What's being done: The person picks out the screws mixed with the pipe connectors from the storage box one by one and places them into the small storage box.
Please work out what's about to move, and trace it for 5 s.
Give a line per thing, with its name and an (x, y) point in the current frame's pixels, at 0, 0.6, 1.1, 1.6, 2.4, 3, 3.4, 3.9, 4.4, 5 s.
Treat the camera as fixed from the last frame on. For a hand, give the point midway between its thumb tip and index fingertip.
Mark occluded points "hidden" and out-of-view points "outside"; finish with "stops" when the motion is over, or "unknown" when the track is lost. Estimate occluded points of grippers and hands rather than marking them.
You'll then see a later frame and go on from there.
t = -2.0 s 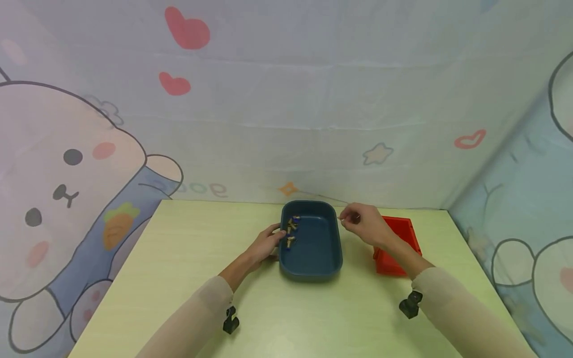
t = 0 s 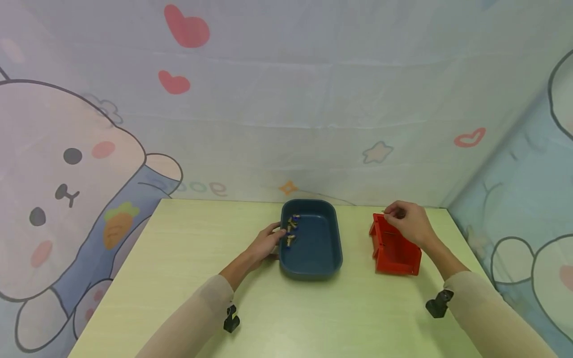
small metal screw: (383, 214) (389, 219) (387, 225) (386, 227) hidden hidden hidden hidden (390, 234) (390, 234)
right hand: (378, 213) (384, 218) (381, 221) (379, 224) (378, 222) (362, 216) (348, 215) (335, 213) (323, 215) (313, 216)

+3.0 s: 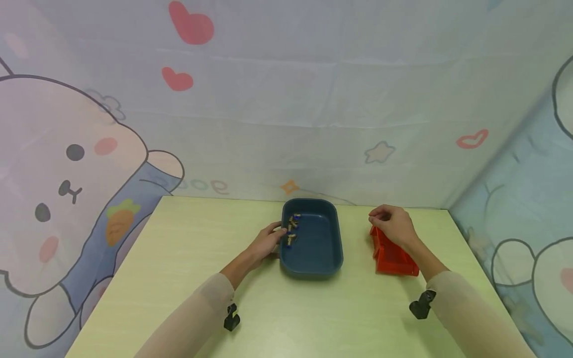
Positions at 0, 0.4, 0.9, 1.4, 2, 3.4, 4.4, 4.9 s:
right hand: (363, 216) (349, 215) (336, 213) (325, 214) (315, 215) (299, 217) (295, 223) (295, 225)

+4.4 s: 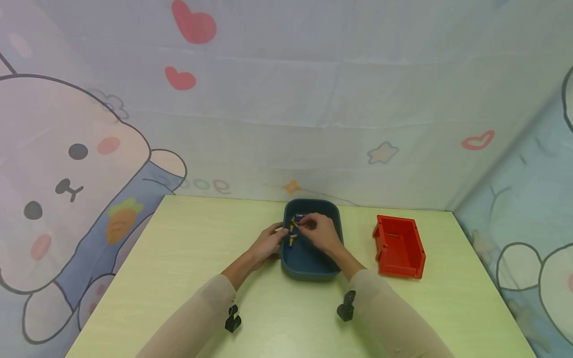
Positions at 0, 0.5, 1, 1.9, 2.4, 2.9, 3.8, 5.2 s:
small metal screw: hidden hidden hidden hidden (299, 239) (298, 239) (310, 234) (337, 225)
right hand: (297, 223) (297, 226) (297, 230) (298, 237) (298, 237) (299, 238) (308, 231) (335, 224)

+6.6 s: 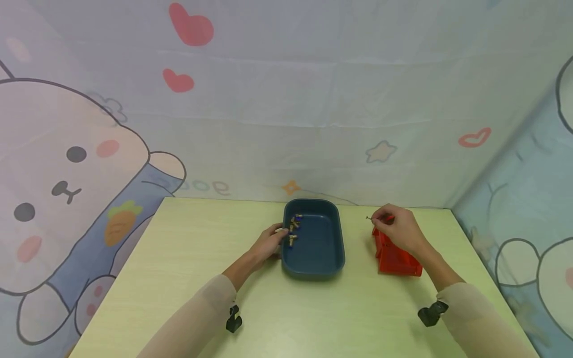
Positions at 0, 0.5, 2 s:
small metal screw: (370, 218) (380, 219) (391, 228)
right hand: (365, 218) (375, 218) (384, 223)

